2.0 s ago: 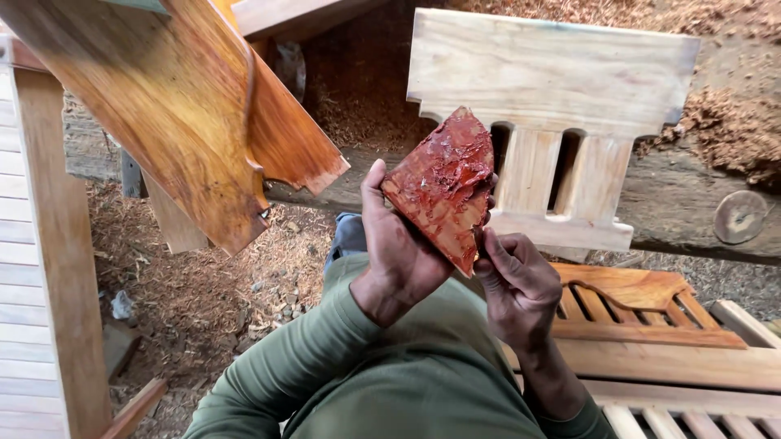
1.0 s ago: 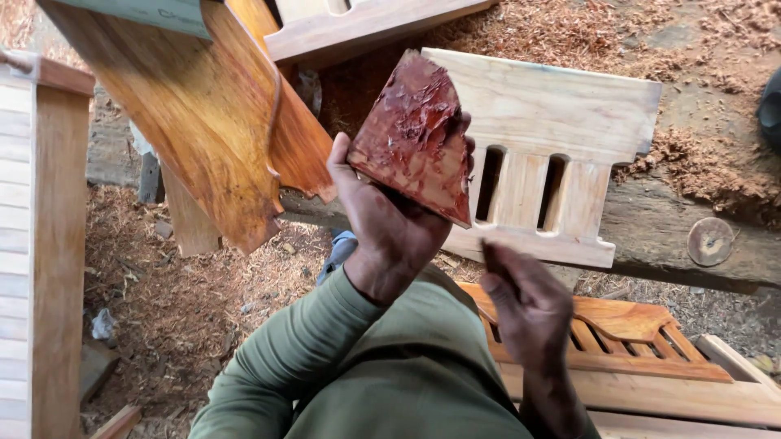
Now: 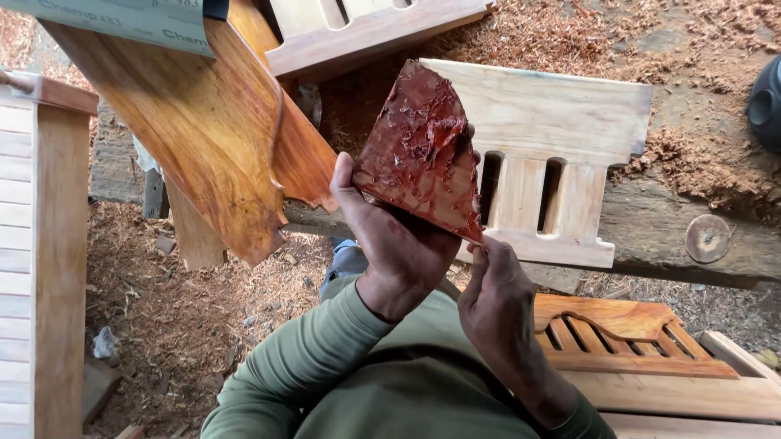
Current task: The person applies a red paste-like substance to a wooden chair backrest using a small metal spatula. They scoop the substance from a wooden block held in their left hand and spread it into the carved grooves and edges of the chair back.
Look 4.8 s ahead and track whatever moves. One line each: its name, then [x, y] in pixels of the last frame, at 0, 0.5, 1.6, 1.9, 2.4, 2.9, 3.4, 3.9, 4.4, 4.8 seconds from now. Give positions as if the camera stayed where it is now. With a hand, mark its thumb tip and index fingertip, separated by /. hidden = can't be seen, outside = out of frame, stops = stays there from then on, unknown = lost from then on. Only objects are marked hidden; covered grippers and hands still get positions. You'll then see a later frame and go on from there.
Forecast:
triangular wooden block with red paste: [422, 149] [455, 189] [408, 219] [406, 218] [407, 220] [407, 221] [406, 222] [405, 227] stops
small metal spatula knife: [507, 273] [529, 303] [594, 317] [589, 314] [631, 311] [641, 311] [633, 320] [595, 319] stops
left hand: [350, 155]/[416, 121] [394, 178]/[459, 151] [373, 199]/[403, 190] [372, 199]/[411, 189] [372, 201]/[412, 196] [373, 202]/[414, 196] [373, 204]/[411, 196] [369, 207]/[399, 202] [377, 204]/[407, 201] [377, 206]/[405, 203]
right hand: [481, 254]/[477, 244] [517, 261]/[501, 266] [578, 266]/[584, 264] [575, 265]/[582, 266] [598, 269]/[598, 258] [592, 269]/[593, 257] [588, 272]/[587, 262] [580, 271]/[588, 262] [584, 267]/[590, 261] [574, 268]/[581, 261]

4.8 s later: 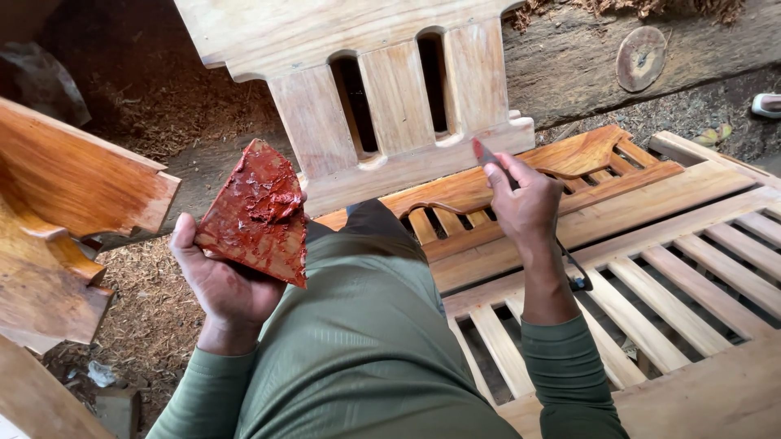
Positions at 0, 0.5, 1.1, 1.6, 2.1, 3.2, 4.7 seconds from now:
triangular wooden block with red paste: [257, 216] [274, 199] [291, 192] [291, 185] [262, 201] stops
small metal spatula knife: [531, 213] [488, 252] [467, 280] [445, 278] [518, 196] [492, 221] [504, 196]
left hand: [186, 216]/[238, 184] [196, 193]/[252, 162] [213, 177]/[269, 152] [217, 174]/[272, 149] [195, 203]/[240, 174] [196, 199]/[243, 175] [192, 196]/[239, 170]
right hand: [493, 161]/[500, 149] [419, 227]/[427, 214] [377, 267]/[377, 261] [369, 282]/[369, 275] [449, 173]/[443, 163] [441, 177]/[446, 166] [439, 171]/[433, 156]

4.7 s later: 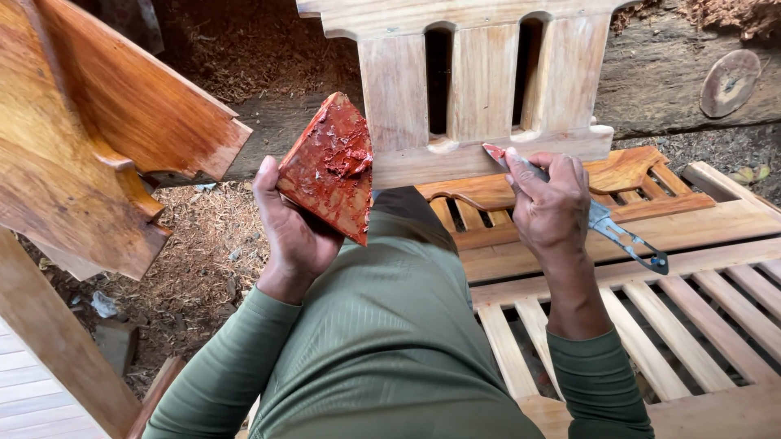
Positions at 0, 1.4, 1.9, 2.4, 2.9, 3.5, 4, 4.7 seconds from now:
small metal spatula knife: [575, 207] [540, 223] [525, 233] [499, 218] [512, 193] [510, 189] [519, 192] [514, 198]
right hand: [509, 170]/[507, 153] [510, 173]/[522, 164] [487, 175]/[499, 168] [443, 186]/[448, 176] [435, 171]/[434, 165] [427, 167]/[436, 157] [431, 165]/[441, 156] [439, 177]/[431, 161]

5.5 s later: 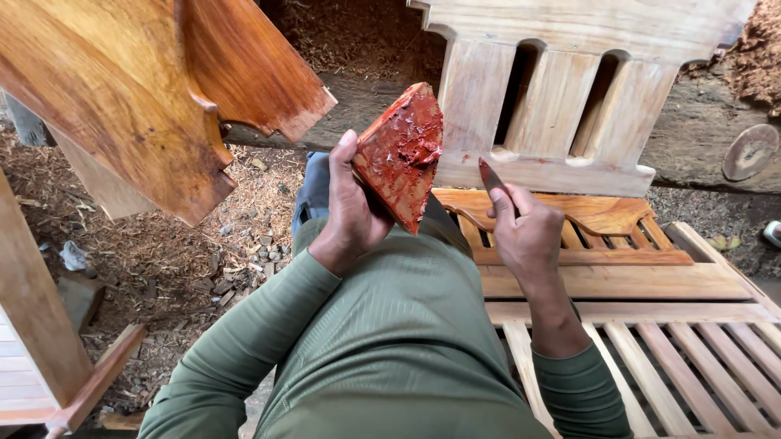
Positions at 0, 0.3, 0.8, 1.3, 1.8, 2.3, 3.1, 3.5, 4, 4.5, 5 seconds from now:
small metal spatula knife: [519, 230] [505, 238] [545, 220] [554, 214] [550, 212] [545, 207] [548, 214] [569, 216] [558, 210] [547, 229] [545, 238]
right hand: [492, 191]/[491, 188] [467, 191]/[470, 191] [495, 179]/[493, 162] [492, 180]/[488, 161] [490, 179]/[489, 158] [493, 177]/[490, 153] [483, 170]/[490, 181] [494, 169]/[503, 168] [494, 174]/[491, 156] [485, 187]/[491, 180] [488, 179]/[499, 178]

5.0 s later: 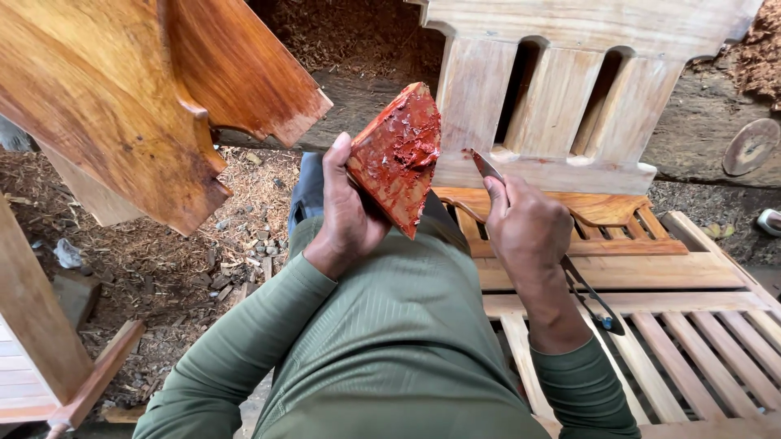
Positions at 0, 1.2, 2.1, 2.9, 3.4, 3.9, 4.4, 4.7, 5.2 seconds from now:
small metal spatula knife: [545, 241] [525, 235] [564, 216] [551, 220] [555, 220] [561, 217] [562, 219] [575, 225] [567, 227]
right hand: [489, 181]/[500, 179] [484, 181]/[491, 183] [504, 180]/[502, 160] [500, 184]/[496, 162] [499, 186]/[495, 162] [505, 185]/[502, 162] [509, 190]/[504, 164] [514, 180]/[513, 180] [506, 169]/[516, 190]

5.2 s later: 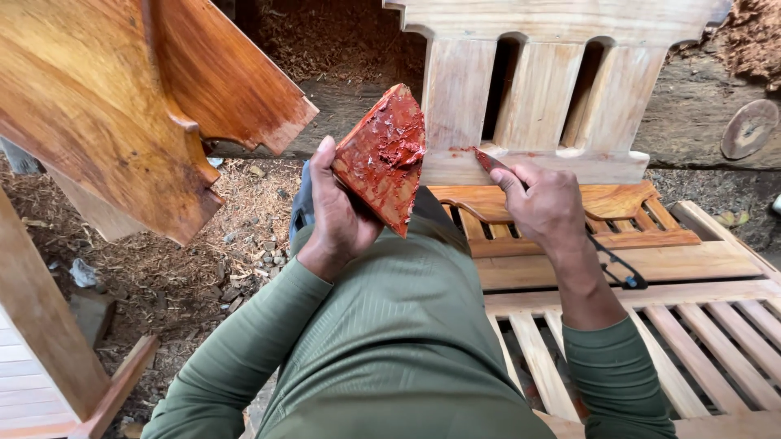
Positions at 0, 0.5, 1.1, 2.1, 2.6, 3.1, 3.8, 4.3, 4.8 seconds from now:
triangular wooden block with red paste: [384, 157] [386, 155] [384, 155] [376, 153] [362, 156] [341, 162] [322, 204] [340, 146] [355, 127]
small metal spatula knife: [559, 218] [529, 228] [499, 231] [475, 223] [500, 244] [625, 220] [581, 125] [578, 134] [545, 173]
left hand: [333, 128]/[377, 120] [332, 129]/[378, 122] [333, 127]/[379, 121] [325, 118]/[371, 116] [306, 124]/[356, 122] [267, 156]/[330, 126] [239, 227]/[301, 171] [263, 131]/[326, 110] [278, 110]/[335, 89]
right hand: [494, 164]/[506, 184] [493, 173]/[493, 182] [470, 175]/[475, 184] [448, 175]/[457, 183] [467, 197]/[469, 200] [628, 201]/[622, 179] [513, 88]/[514, 53] [518, 78]/[523, 52] [460, 149]/[458, 136]

